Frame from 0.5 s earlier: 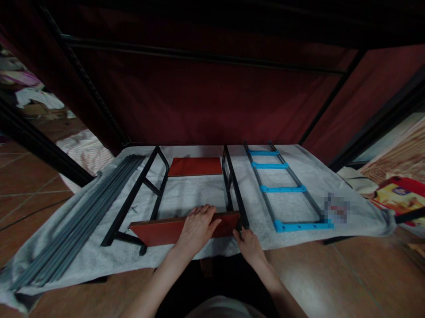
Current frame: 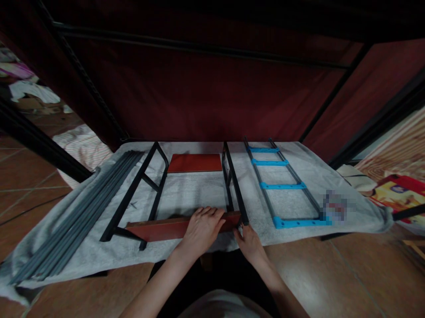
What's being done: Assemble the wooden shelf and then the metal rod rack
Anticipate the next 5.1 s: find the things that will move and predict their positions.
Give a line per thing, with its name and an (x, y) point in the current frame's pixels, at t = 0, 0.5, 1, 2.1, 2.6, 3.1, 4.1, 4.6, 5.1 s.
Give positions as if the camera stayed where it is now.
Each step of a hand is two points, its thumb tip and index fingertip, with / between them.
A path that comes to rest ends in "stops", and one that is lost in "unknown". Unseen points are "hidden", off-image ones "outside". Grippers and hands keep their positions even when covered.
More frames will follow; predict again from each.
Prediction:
left hand: (223, 220)/(224, 217) (231, 222)/(244, 206) (232, 220)/(248, 210) (234, 217)/(247, 206) stops
right hand: (236, 229)/(236, 218) (239, 230)/(240, 210) (247, 230)/(240, 225) (245, 227)/(238, 229) (242, 225)/(238, 228) (242, 223)/(240, 227) (240, 223)/(237, 226) stops

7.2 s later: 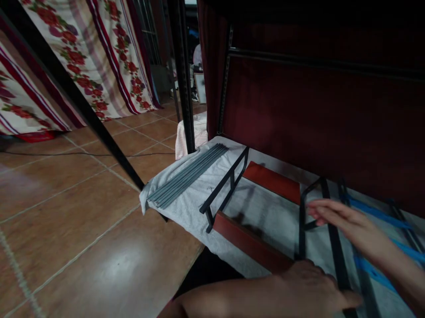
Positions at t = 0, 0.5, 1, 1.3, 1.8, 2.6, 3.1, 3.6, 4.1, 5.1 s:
large red-brown wooden board: (259, 250) (256, 247) (253, 244) (256, 240) (271, 248) (285, 255) (284, 255) (291, 259) (296, 262) (303, 263)
black metal side frame: (320, 224) (320, 223) (321, 221) (339, 228) (348, 238) (352, 242) (350, 240) (358, 245) (360, 245) (363, 246)
small screw: hidden hidden hidden (399, 238) (370, 303) (360, 299) (353, 294) (356, 295) (356, 295) (357, 292)

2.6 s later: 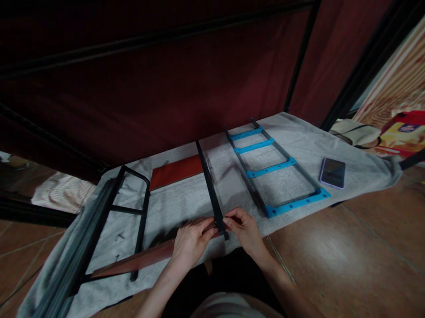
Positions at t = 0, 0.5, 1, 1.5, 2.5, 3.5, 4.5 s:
large red-brown wooden board: (158, 254) (157, 254) (161, 252) (164, 252) (163, 250) (163, 250) (148, 259)
left hand: (213, 229)/(218, 222) (212, 227)/(216, 221) (212, 226)/(215, 221) (211, 229)/(213, 223) (209, 231)/(210, 223) (209, 228)/(210, 219) (207, 232)/(218, 213)
right hand: (223, 219)/(224, 219) (224, 221)/(222, 224) (224, 220)/(220, 223) (222, 221)/(219, 224) (222, 217)/(218, 220) (219, 221)/(214, 224) (219, 219)/(218, 224)

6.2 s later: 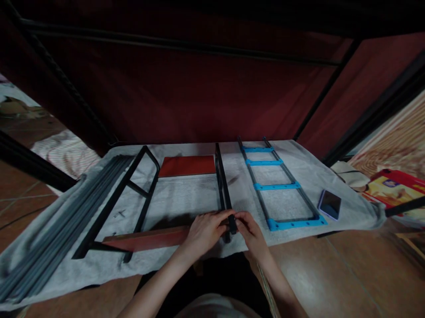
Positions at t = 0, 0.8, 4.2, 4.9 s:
large red-brown wooden board: (166, 238) (180, 237) (183, 240) (183, 240)
left hand: (225, 227)/(236, 213) (227, 229)/(235, 217) (49, 238)/(87, 229) (90, 232)/(120, 230)

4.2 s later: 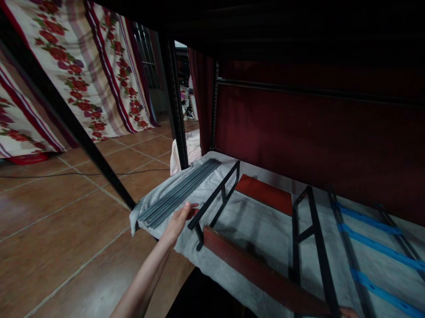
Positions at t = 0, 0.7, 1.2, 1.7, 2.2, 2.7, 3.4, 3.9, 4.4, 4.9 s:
large red-brown wooden board: (256, 271) (256, 271) (256, 271) (248, 270) (247, 262) (246, 262) (237, 267) (238, 267) (238, 269) (242, 271)
black metal side frame: (221, 194) (224, 200) (223, 201) (223, 203) (223, 204) (223, 204) (226, 199) (225, 200) (224, 199) (222, 203)
left hand: (190, 201)/(198, 206) (207, 212)/(217, 222) unknown

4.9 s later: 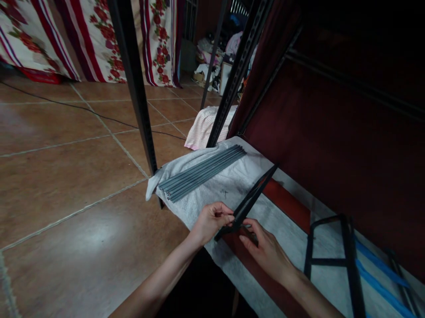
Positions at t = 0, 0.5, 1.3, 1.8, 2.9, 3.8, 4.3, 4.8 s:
large red-brown wooden board: (269, 281) (270, 279) (272, 283) (271, 283) (275, 289) (281, 295) (282, 296) (284, 299)
black metal side frame: (250, 199) (251, 198) (255, 201) (256, 204) (258, 205) stops
small screw: (232, 222) (235, 218) (238, 223) (238, 223) (241, 225) stops
left hand: (237, 217)/(232, 216) (239, 220)/(237, 218) (239, 225)/(237, 226) (244, 220)/(235, 226) (246, 227)/(241, 222) (245, 220)/(239, 225) (247, 226)/(240, 227) (245, 228)/(240, 227)
right hand: (245, 238)/(239, 225) (245, 237)/(239, 226) (243, 234)/(241, 234) (244, 234)/(241, 233) (245, 236)/(243, 235) (249, 235)/(247, 238) stops

